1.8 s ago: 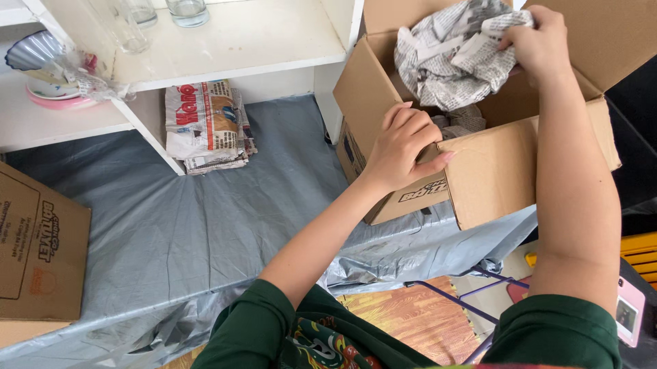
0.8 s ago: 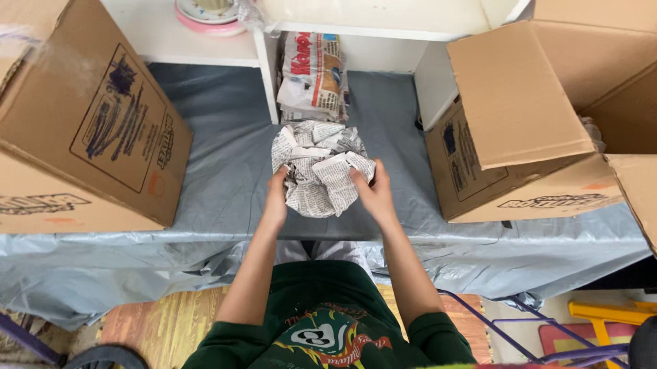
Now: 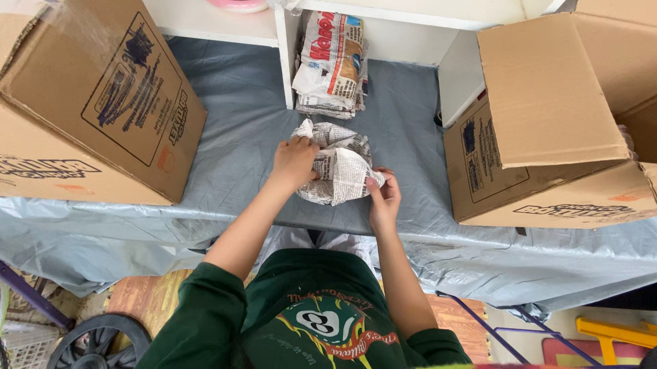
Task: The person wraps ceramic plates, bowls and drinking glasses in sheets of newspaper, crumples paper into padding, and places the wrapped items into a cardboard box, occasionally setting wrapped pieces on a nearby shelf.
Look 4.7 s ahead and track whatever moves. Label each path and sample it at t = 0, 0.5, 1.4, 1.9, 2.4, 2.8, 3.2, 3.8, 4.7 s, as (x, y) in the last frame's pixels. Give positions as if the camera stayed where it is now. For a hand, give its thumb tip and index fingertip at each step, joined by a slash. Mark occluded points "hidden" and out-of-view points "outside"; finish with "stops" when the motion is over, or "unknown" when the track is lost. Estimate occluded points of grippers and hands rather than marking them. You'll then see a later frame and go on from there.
large newspaper sheet: (334, 164) (332, 189) (337, 208) (340, 214) (339, 213) (339, 210) (329, 191) (329, 182) (327, 183)
large white bowl with dark rim: hidden hidden (325, 165) (325, 165) (328, 158) (325, 160) (271, 103) (219, 89) (189, 85)
left hand: (314, 176)/(314, 152) (301, 241)/(302, 224) (242, 174)/(230, 169) (340, 220)/(317, 200) (309, 174)/(297, 176) (294, 166)/(292, 185) (237, 131)/(251, 140) (196, 107)/(214, 117) (160, 106)/(177, 111)
right hand: (370, 181)/(376, 174) (410, 184)/(388, 200) (388, 167)/(397, 173) (360, 146)/(358, 123) (362, 167)/(368, 130) (357, 174)/(360, 143) (350, 171)/(360, 147) (352, 169)/(359, 146) (360, 175)/(368, 152)

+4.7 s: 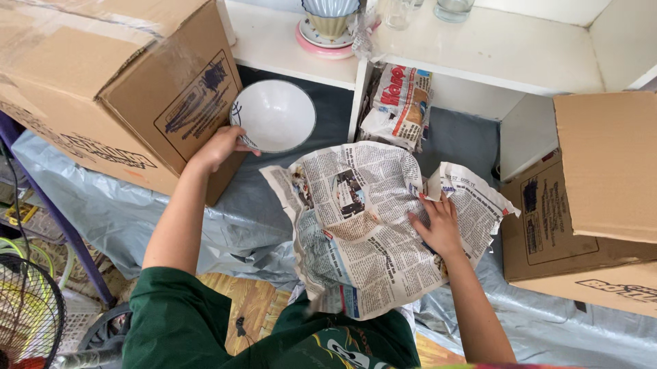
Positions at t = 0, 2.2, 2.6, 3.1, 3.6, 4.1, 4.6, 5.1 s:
large newspaper sheet: (375, 220) (444, 198) (392, 216) (377, 211) (368, 204) (397, 219) (390, 238) (384, 192)
large white bowl with dark rim: (273, 116) (298, 15) hidden hidden hidden hidden hidden hidden
left hand: (242, 130)/(254, 135) (315, 25)/(300, 8) (338, 163)/(337, 147) (306, 231)/(287, 193) (258, 209)/(268, 214) (313, 219)/(319, 176) (372, 209)/(371, 211) (322, 231)/(328, 230)
right hand: (410, 218)/(422, 197) (412, 218)/(434, 190) (341, 238)/(349, 202) (338, 221)/(355, 191) (410, 219)/(421, 180) (390, 301)/(378, 288) (468, 311)/(454, 299) (465, 194)/(468, 193)

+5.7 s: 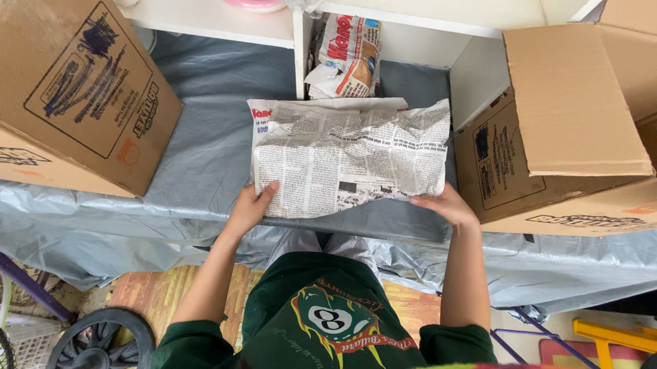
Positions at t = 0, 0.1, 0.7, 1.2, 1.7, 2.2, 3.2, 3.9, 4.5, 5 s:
large newspaper sheet: (349, 156) (346, 160) (346, 181) (347, 177) (342, 208) (377, 184) (373, 186) (369, 189) (383, 192) (383, 190)
left hand: (274, 184)/(275, 187) (265, 182)/(268, 187) (297, 207)/(290, 174) (311, 197)/(290, 169) (341, 209)/(343, 191) (301, 194)/(327, 183) (325, 185)/(322, 158) (328, 205)/(331, 165) (341, 189)/(336, 181) (373, 197)/(375, 169)
right hand: (421, 192)/(421, 179) (425, 198)/(425, 189) (356, 205)/(359, 169) (372, 202)/(385, 170) (352, 273)/(343, 266) (431, 192)/(426, 195) (356, 203)/(364, 179) (337, 238)/(334, 220) (414, 207)/(419, 206) (388, 211)/(395, 194)

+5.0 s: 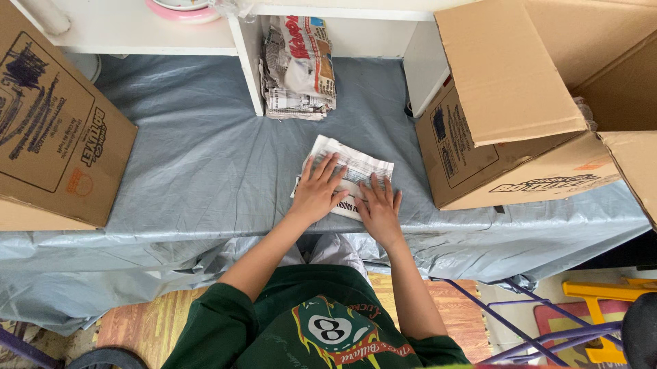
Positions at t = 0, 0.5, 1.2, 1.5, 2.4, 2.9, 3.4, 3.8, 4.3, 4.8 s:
large newspaper sheet: (346, 179) (363, 165) (293, 62) (295, 69) (300, 63) (284, 63) (293, 61) stops
large white bowl with dark rim: hidden hidden hidden hidden hidden hidden hidden (174, 121) (206, 72) (191, 75)
left hand: (344, 189)/(341, 161) (348, 146)/(347, 121) (306, 117)/(289, 95) (307, 111)/(281, 94) (303, 114)/(285, 94) (297, 105)/(285, 81) (262, 89)/(264, 73) (119, 142)/(125, 118) (207, 108)/(176, 94) (202, 105)/(199, 94)
right hand: (361, 200)/(364, 184) (380, 181)/(402, 166) (272, 76)/(274, 54) (273, 79)/(267, 47) (255, 73)/(255, 48) unknown

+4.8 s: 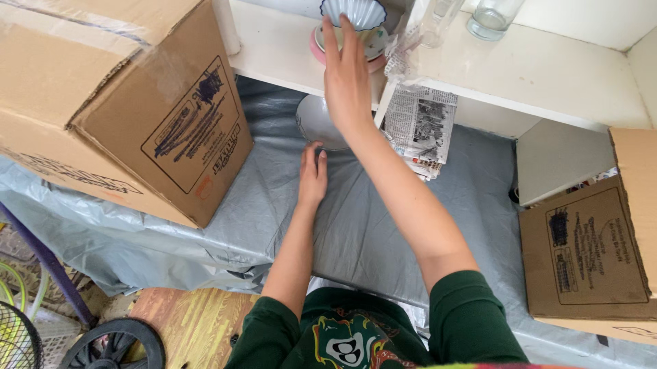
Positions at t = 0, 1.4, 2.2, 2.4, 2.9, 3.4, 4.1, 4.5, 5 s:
large white bowl with dark rim: (319, 121) (330, 126) (336, 123) (335, 123) (333, 129) stops
fluted cream and blue bowl: (354, 17) (331, 118) (336, 121) (336, 121) (336, 121) (336, 121) hidden hidden hidden
left hand: (321, 150)/(319, 139) (321, 148)/(302, 128) (328, 141)/(305, 127) (324, 137)/(304, 124) (532, 255)/(553, 225) outside outside outside outside
right hand: (335, 67)/(329, 25) (328, 132)/(326, 129) (339, 175)/(344, 149) (367, 222)/(373, 198) outside outside outside outside/(654, 298) outside

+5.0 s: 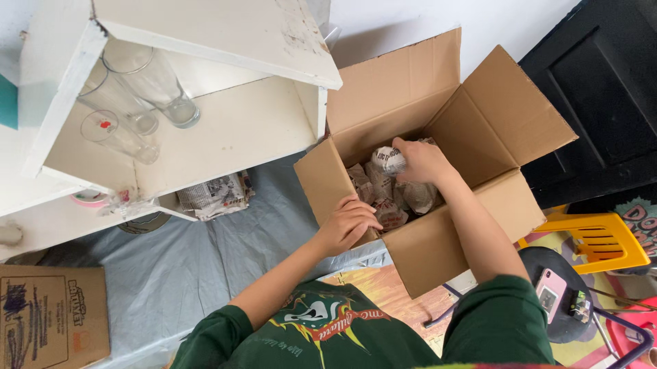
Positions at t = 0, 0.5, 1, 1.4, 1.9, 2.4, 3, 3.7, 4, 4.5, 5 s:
newspaper sheet with bold black headline: (402, 172) (288, 216) (214, 258) (209, 252) (211, 253) (229, 250) (224, 241) (183, 262) (150, 283) (162, 286) (152, 292)
small blue and white bowl: hidden hidden hidden hidden hidden (220, 252) (223, 249) (213, 245) (145, 236) (101, 179) (94, 180)
left hand: (365, 224)/(376, 225) (278, 237)/(285, 212) (209, 264)/(198, 241) (174, 249)/(192, 234) (172, 246)/(157, 228) (161, 242)/(170, 225) (168, 251)/(179, 233) (125, 280)/(130, 269) (110, 301)/(123, 292) (102, 290)/(116, 282) (95, 289)/(112, 278)
right hand: (403, 179)/(399, 152) (292, 267)/(287, 252) (218, 269)/(213, 256) (233, 266)/(244, 261) (243, 258)/(228, 237) (258, 224)/(256, 221) (241, 243)/(241, 227) (221, 236)/(223, 222) (165, 234)/(163, 220) (93, 177)/(122, 165) (91, 163)/(114, 152)

